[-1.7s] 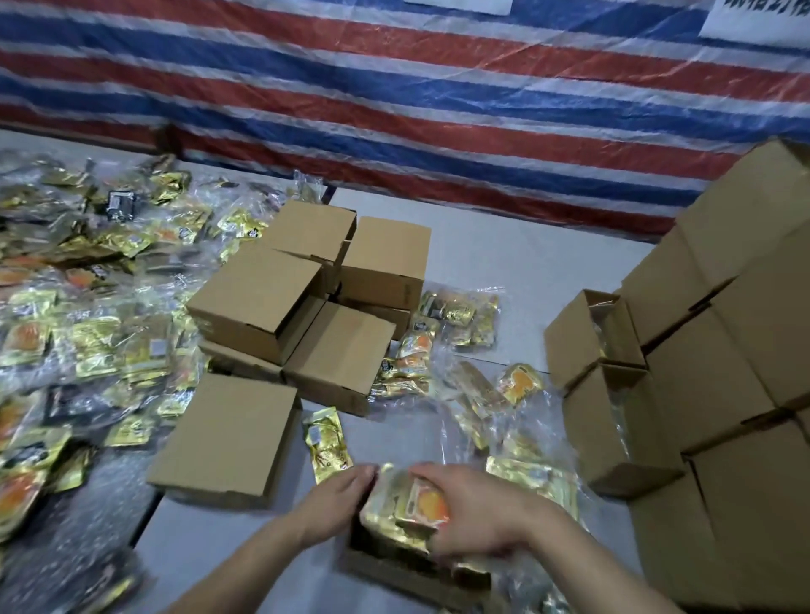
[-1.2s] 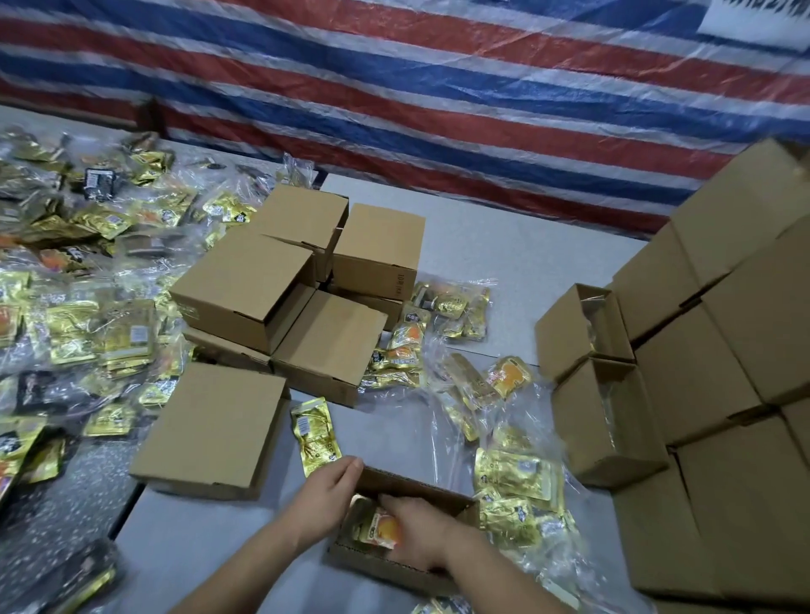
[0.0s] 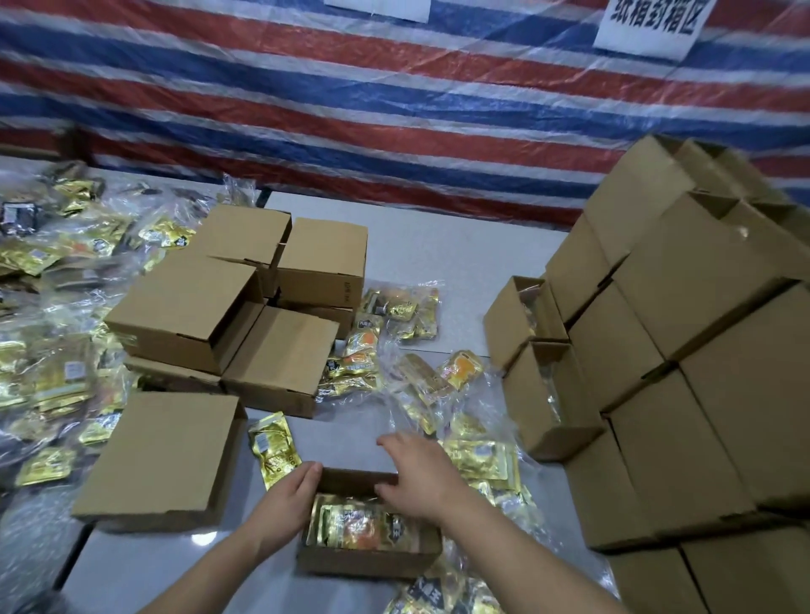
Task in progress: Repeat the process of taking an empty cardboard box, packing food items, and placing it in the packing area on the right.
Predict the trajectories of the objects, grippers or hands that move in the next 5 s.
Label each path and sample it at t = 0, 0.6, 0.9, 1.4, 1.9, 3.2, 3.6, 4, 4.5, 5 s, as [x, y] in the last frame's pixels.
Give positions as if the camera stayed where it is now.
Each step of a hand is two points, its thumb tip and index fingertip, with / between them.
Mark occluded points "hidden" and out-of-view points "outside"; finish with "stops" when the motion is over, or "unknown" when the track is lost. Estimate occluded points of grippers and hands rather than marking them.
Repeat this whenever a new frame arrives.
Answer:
small open cardboard box: [370, 525] [495, 485] [605, 507] [616, 499] [601, 486] stops
small open cardboard box: [162, 460] [162, 460] [162, 460] [162, 460] [162, 460] [154, 460] [157, 459] [308, 459] [469, 461] [463, 508]
clear bag of gold snack packets: [364, 525] [481, 474] [579, 498] [589, 492] [580, 491] stops
clear bag of gold snack packets: [481, 462] [481, 462] [481, 462] [473, 458] [420, 449] [401, 444] stops
left hand: [318, 462]/[328, 484] [382, 427]/[389, 440] [490, 491]/[490, 466] [511, 571]/[523, 513] [453, 550]/[471, 490] [281, 424]/[253, 403] [214, 447]/[209, 405] [293, 423]/[320, 390] [364, 388]/[370, 398] [393, 511]/[374, 480]
right hand: [378, 481]/[377, 449] [519, 456]/[521, 462] [628, 491]/[632, 502] [637, 522]/[631, 498] [619, 499]/[618, 512] [449, 453]/[444, 452] [411, 436]/[409, 444] [359, 412]/[354, 352] [498, 413]/[497, 413] [505, 469]/[493, 461]

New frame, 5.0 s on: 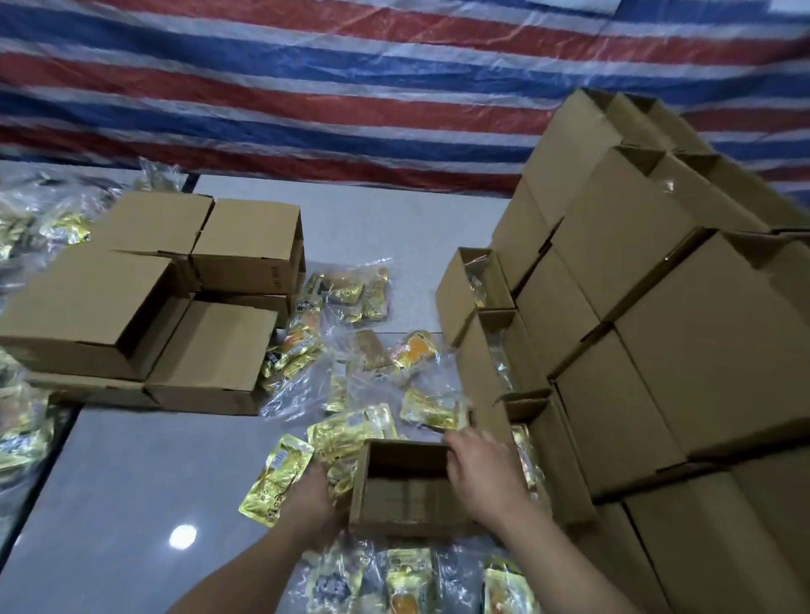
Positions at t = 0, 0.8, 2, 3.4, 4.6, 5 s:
small open cardboard box: [411, 491] [424, 489] [417, 494] [423, 494] [436, 498] [436, 498]
clear bag of gold snack packets: [339, 481] [406, 266] [391, 495] [429, 500] stops
clear bag of gold snack packets: [335, 585] [335, 585] [335, 585] outside [438, 303] [515, 395]
left hand: [346, 502]/[327, 471] [411, 322]/[414, 267] [365, 446]/[375, 425] outside/[328, 558] [409, 275]/[413, 277] [404, 393]/[397, 371]
right hand: [450, 447]/[439, 440] [358, 257]/[375, 257] [406, 510]/[393, 500] [427, 436]/[418, 446] [418, 273]/[381, 285] [470, 382]/[448, 361]

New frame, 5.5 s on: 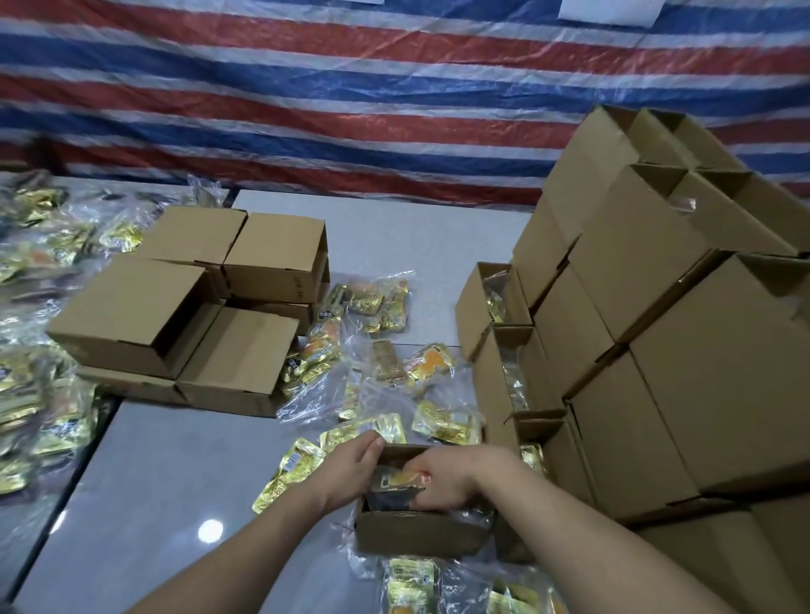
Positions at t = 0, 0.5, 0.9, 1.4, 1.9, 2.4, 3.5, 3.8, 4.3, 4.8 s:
small open cardboard box: [424, 506] [425, 505] [429, 503] [421, 504] [462, 296] [520, 248] [513, 258] [521, 258] stops
clear bag of gold snack packets: [399, 487] [401, 496] [400, 496] [414, 495] [468, 301] [521, 231] [525, 232] hidden hidden hidden
left hand: [382, 439]/[380, 461] [385, 440]/[380, 463] [388, 442]/[384, 463] [384, 437]/[381, 456] [466, 294]/[460, 318] [516, 253]/[510, 264] [486, 237]/[479, 259] [369, 302]/[367, 321] [244, 336]/[232, 321] [117, 330]/[118, 312]
right hand: [410, 502]/[408, 490] [410, 500]/[423, 505] [411, 482]/[425, 504] [446, 458]/[439, 456] [508, 311]/[503, 304] [533, 229]/[526, 216] [534, 235]/[528, 232] [464, 276]/[455, 269] [393, 396]/[385, 392] [354, 355]/[345, 349]

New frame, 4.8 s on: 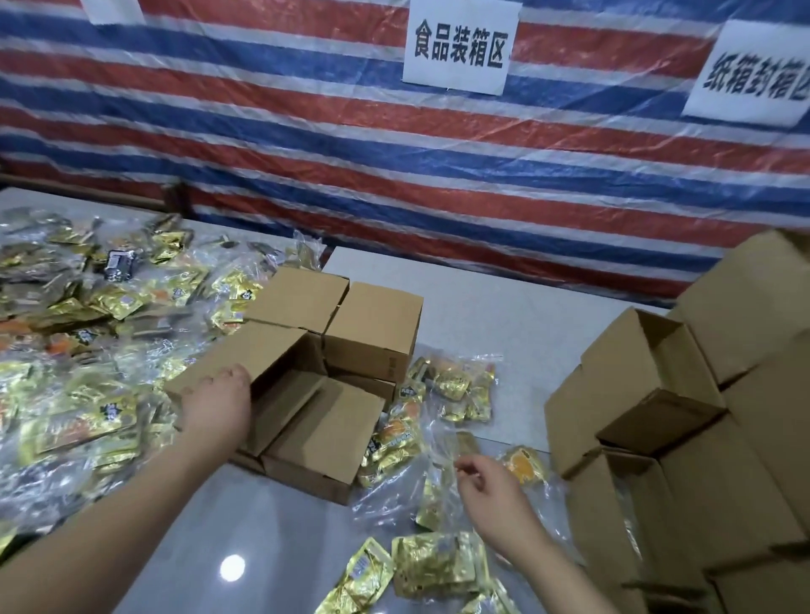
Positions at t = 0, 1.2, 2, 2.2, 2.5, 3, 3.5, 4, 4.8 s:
small open cardboard box: [240, 380] outside outside outside outside outside outside outside outside
clear bag of gold snack packets: [437, 563] [437, 563] [460, 551] [449, 503] [484, 441] [494, 539] outside outside outside
left hand: [226, 399]/[228, 378] [414, 571]/[397, 602] [435, 557]/[442, 526] [439, 528]/[428, 499] [483, 494]/[482, 465] [360, 569]/[360, 550] outside outside [362, 587]/outside
right hand: [457, 472]/[448, 463] outside outside/[469, 590] outside/[475, 583] [473, 460]/[481, 428] [469, 549]/[482, 480] outside outside outside/[442, 592]

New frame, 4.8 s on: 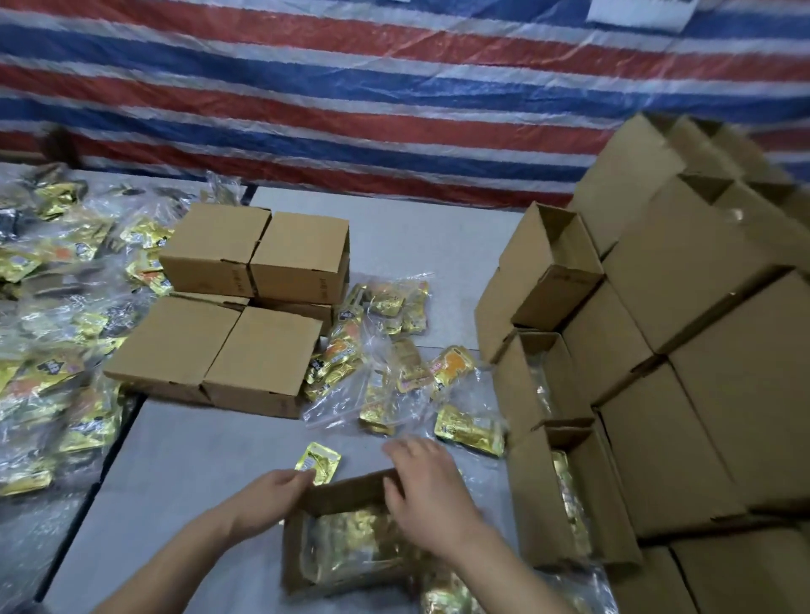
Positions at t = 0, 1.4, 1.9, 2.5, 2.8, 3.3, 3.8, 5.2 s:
small open cardboard box: [354, 534] [356, 522] [356, 522] [358, 533] [354, 531] [357, 528] [355, 535] [573, 346]
clear bag of gold snack packets: hidden [436, 381] [404, 378] [342, 542] [334, 542] [334, 543] [356, 541] [575, 339]
left hand: [313, 468]/[313, 498] [438, 376]/[437, 353] [371, 364]/[371, 330] [302, 501]/[312, 504] [302, 496]/[313, 498] [300, 492]/[307, 495] [301, 486]/[310, 487] [569, 331]/[568, 340]
right hand: [383, 474]/[380, 452] [437, 385]/[471, 352] [383, 402]/[381, 366] [363, 551]/[361, 537] [348, 523]/[352, 523] [343, 506]/[359, 512] [380, 477]/[382, 477] [610, 355]/[595, 340]

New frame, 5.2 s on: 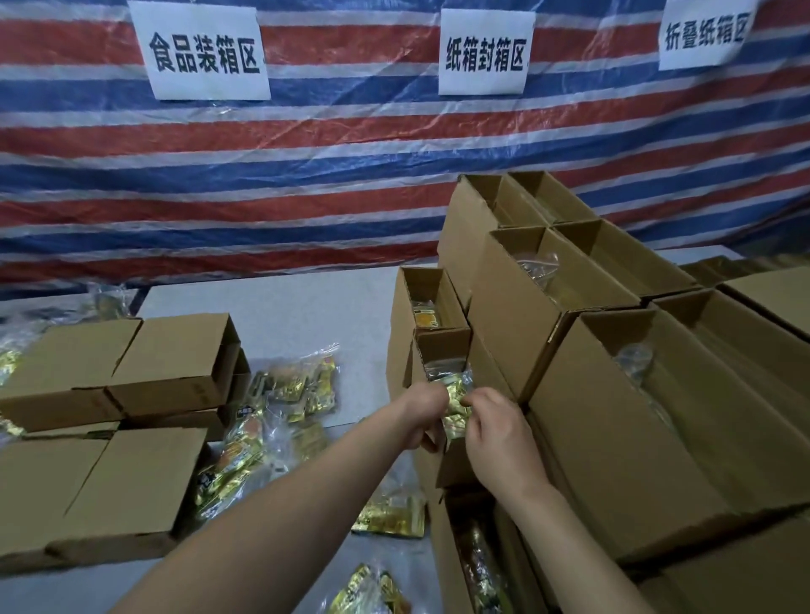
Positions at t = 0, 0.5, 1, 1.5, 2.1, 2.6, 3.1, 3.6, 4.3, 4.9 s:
small open cardboard box: [130, 491] [130, 491] [130, 491] [130, 491] [133, 483] [82, 512] outside outside outside outside
clear bag of gold snack packets: [453, 399] [451, 399] [431, 385] [440, 401] stops
left hand: [437, 396]/[445, 402] [444, 380]/[433, 393] [346, 423]/[355, 437] [242, 475]/[248, 490] [196, 511]/[164, 467] [83, 501]/[97, 485] [168, 583]/[182, 591] outside outside outside
right hand: [474, 416]/[460, 402] [469, 411]/[459, 409] [402, 426]/[406, 424] [375, 432]/[377, 411] [254, 493]/[260, 469] [301, 492]/[303, 481] [267, 567]/[262, 537] outside [385, 580]/[377, 584] [397, 591]/[387, 602]

